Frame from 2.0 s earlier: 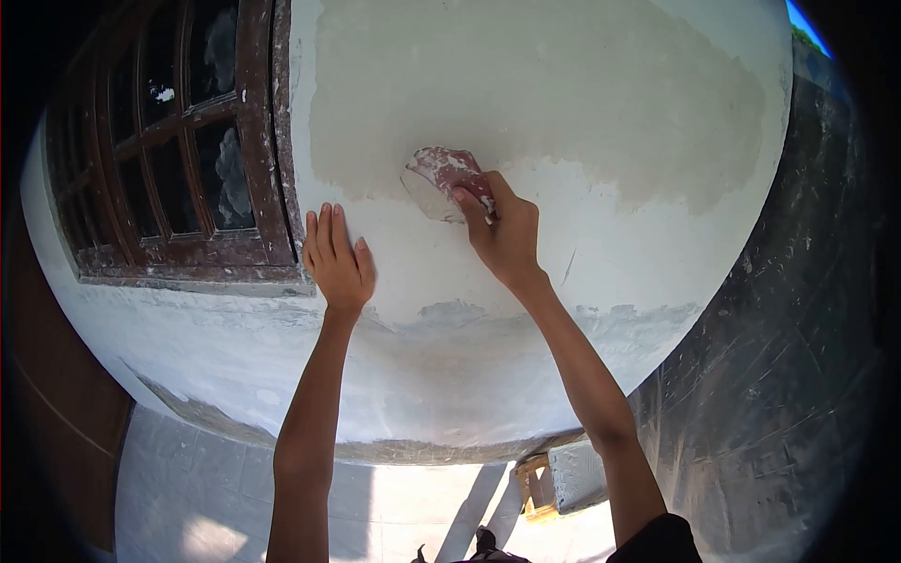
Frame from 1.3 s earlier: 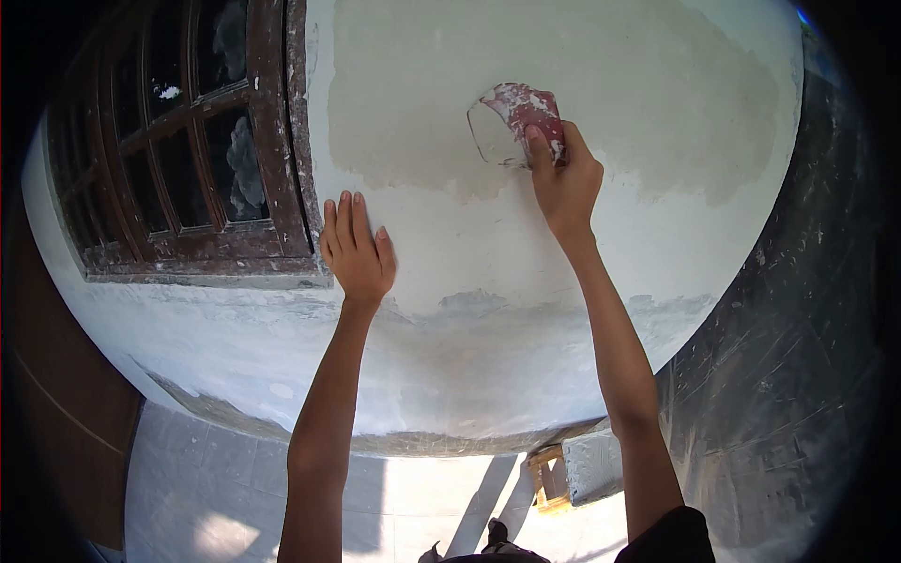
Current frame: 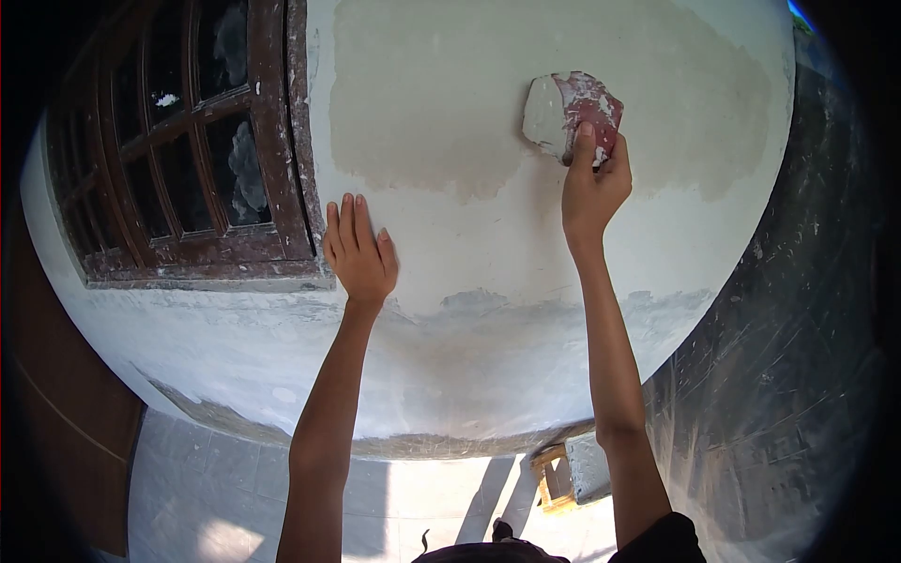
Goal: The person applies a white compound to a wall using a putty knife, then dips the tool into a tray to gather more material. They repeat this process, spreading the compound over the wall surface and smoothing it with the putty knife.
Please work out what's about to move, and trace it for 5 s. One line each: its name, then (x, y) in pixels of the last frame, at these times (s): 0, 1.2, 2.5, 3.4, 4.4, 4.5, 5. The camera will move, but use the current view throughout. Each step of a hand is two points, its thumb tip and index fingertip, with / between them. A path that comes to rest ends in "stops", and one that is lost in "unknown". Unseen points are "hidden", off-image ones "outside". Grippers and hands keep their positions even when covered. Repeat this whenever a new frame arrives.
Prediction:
red putty knife coated in white compound: (570, 117) (482, 159) (523, 133) (692, 375) (627, 465) (625, 467) (612, 479)
left hand: (379, 231)/(359, 197) (377, 231)/(358, 198) (376, 231)/(356, 197) (554, 398)/(548, 367) (594, 488)/(582, 471) (594, 493)/(580, 476) (595, 499)/(571, 478)
right hand: (587, 123)/(580, 134) (495, 170)/(505, 167) (540, 140)/(550, 147) (704, 382)/(696, 386) (632, 466)/(634, 462) (629, 467)/(631, 463) (618, 475)/(616, 474)

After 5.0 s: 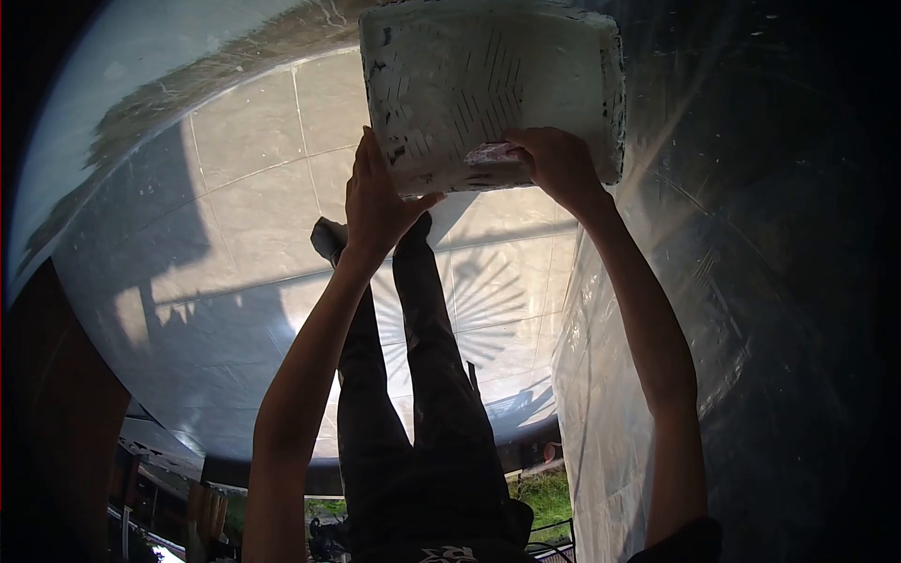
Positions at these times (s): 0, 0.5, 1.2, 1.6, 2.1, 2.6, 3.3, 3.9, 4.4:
red putty knife coated in white compound: (494, 153) (496, 155) (499, 161) (518, 145) hidden hidden hidden hidden hidden
left hand: (438, 194)/(369, 127) (440, 192)/(369, 126) (441, 195)/(371, 126) (415, 190)/(348, 129) unknown
right hand: (515, 149)/(508, 142) (510, 150)/(502, 140) (504, 153)/(490, 135) (527, 137)/(515, 121) unknown

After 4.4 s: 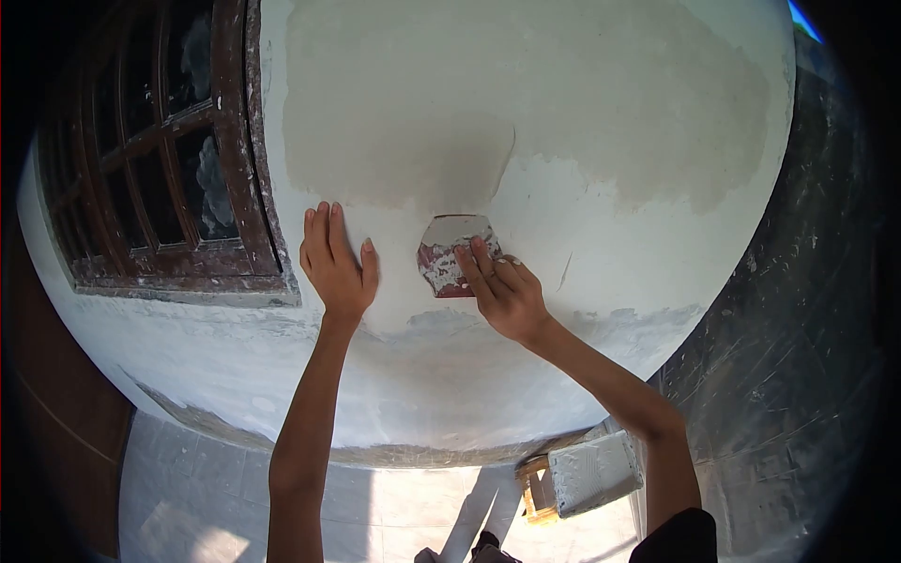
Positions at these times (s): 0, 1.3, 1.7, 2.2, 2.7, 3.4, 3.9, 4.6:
red putty knife coated in white compound: (453, 253) (460, 259) (501, 161) (500, 144) (512, 138) (516, 146) (502, 180) (550, 141)
right hand: (481, 268)/(461, 245) (488, 279)/(469, 253) (523, 175)/(533, 169) (525, 158)/(536, 161) (529, 151)/(540, 159) (536, 158)/(536, 168) (525, 187)/(531, 200) (548, 153)/(553, 174)

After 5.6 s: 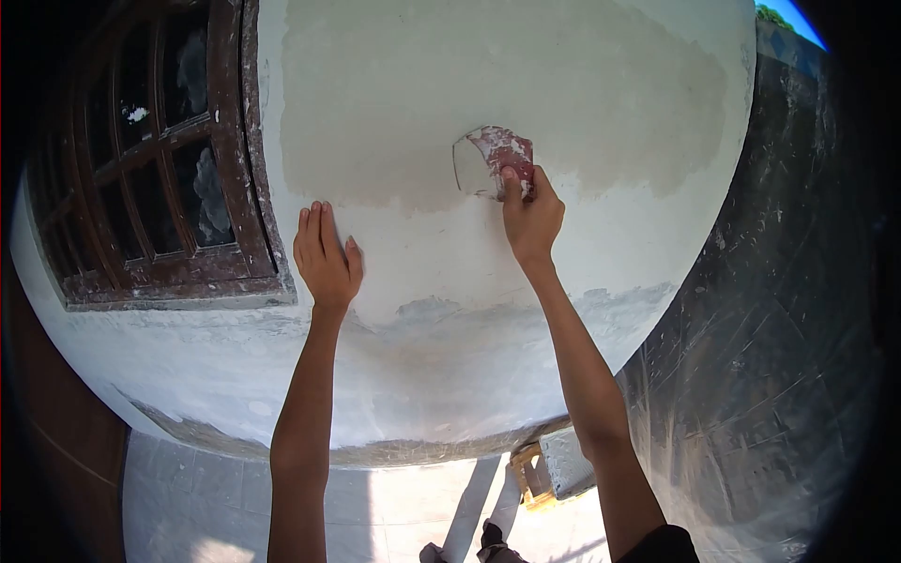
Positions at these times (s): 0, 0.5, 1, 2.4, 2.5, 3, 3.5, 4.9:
red putty knife coated in white compound: (493, 160) (472, 164) (617, 240) (606, 459) (603, 462) (593, 468) (593, 473) (597, 447)
left hand: (346, 238)/(325, 206) (346, 240)/(325, 206) (453, 307)/(435, 270) (576, 491)/(554, 477) (576, 493)/(551, 479) (577, 495)/(551, 479) (576, 495)/(550, 479) (572, 480)/(553, 466)
right hand: (498, 173)/(508, 188) (486, 175)/(497, 181) (628, 252)/(621, 258) (611, 459)/(612, 453) (607, 461)/(608, 456) (599, 465)/(598, 462) (597, 469)/(594, 467) (598, 437)/(593, 440)

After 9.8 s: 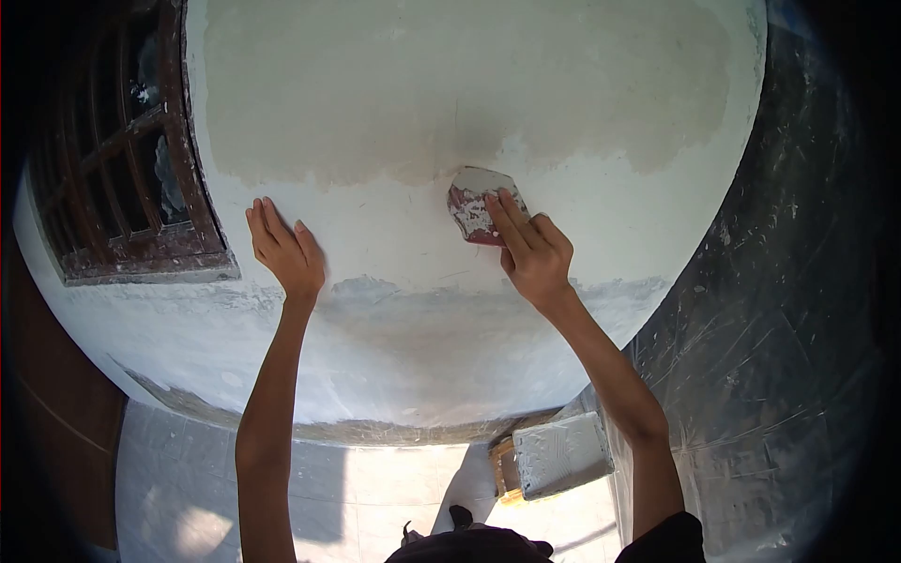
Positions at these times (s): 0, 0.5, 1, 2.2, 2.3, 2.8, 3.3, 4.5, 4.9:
red putty knife coated in white compound: (481, 204) (479, 215) (421, 221) (366, 204) (380, 166) (441, 157) (461, 165) (514, 137) (397, 134)
right hand: (510, 222)/(489, 197) (502, 229)/(486, 203) (447, 232)/(422, 212) (394, 219)/(386, 198) (395, 187)/(399, 177) (466, 167)/(478, 159) (489, 175)/(499, 170) (522, 149)/(535, 152) (419, 142)/(437, 138)

